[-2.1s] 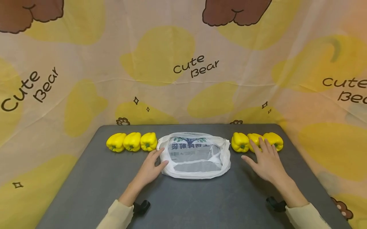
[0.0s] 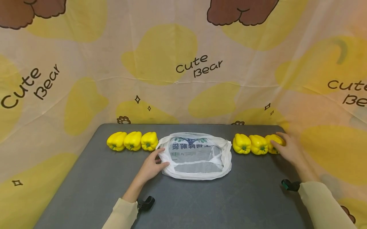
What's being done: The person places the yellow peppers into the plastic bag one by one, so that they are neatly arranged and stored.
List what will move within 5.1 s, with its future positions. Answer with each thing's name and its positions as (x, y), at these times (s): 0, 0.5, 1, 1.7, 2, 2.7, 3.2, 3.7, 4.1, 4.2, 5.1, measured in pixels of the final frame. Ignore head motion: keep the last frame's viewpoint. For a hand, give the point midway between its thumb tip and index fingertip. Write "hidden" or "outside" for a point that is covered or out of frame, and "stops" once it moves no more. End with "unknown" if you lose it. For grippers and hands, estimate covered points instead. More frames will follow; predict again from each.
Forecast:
yellow bell pepper: (275, 144) (275, 144) (277, 140) (268, 132) (259, 130) (237, 130) (224, 131) (210, 132) (200, 134) (198, 134) (183, 140)
right hand: (272, 137) (272, 139) (276, 135) (268, 127) (258, 125) (236, 125) (221, 127) (207, 129) (197, 130) (195, 130) (179, 135)

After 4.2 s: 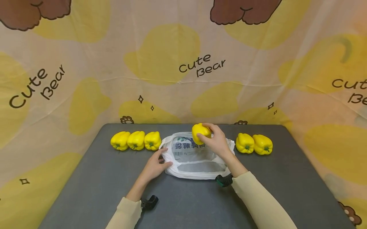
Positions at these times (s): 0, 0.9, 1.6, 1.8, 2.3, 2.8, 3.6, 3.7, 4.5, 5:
yellow bell pepper: (201, 134) (186, 140) (181, 142) stops
right hand: (198, 130) (182, 135) (178, 137) (178, 137) (178, 138) (187, 137) (207, 132) (211, 132) (244, 127) (259, 128)

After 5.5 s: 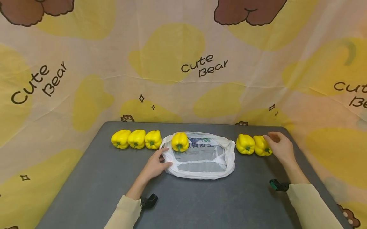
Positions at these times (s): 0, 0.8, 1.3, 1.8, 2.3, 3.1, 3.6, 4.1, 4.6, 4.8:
yellow bell pepper: (262, 146) (263, 146) (263, 145) (266, 141) (264, 135) (248, 131) (236, 133) (224, 136) (213, 136) (209, 137)
right hand: (266, 135) (261, 140) (264, 139) (266, 135) (265, 130) (249, 126) (235, 129) (222, 131) (211, 131) (207, 132)

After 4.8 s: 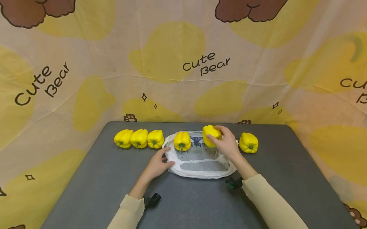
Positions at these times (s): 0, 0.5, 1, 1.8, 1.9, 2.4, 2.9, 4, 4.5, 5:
yellow bell pepper: (212, 136) (205, 140) (201, 142) stops
right hand: (209, 131) (203, 136) (198, 136) (198, 137) (199, 137) (208, 136) (226, 133) (250, 135) (248, 137) (246, 138)

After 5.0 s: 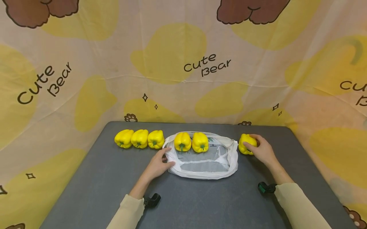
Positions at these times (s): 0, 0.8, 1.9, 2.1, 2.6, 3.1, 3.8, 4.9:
yellow bell pepper: (247, 144) (249, 142) (240, 131) (236, 130) (224, 132) (218, 137) (216, 142) (216, 143)
right hand: (246, 139) (248, 137) (239, 127) (235, 126) (222, 128) (215, 134) (212, 138) (221, 136)

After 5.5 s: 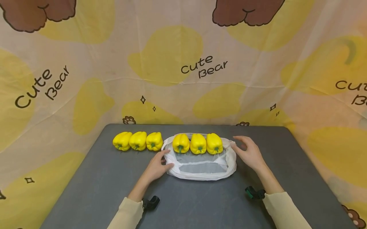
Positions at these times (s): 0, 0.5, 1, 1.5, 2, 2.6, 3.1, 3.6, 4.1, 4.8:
right hand: (231, 142) (228, 150) (227, 152) stops

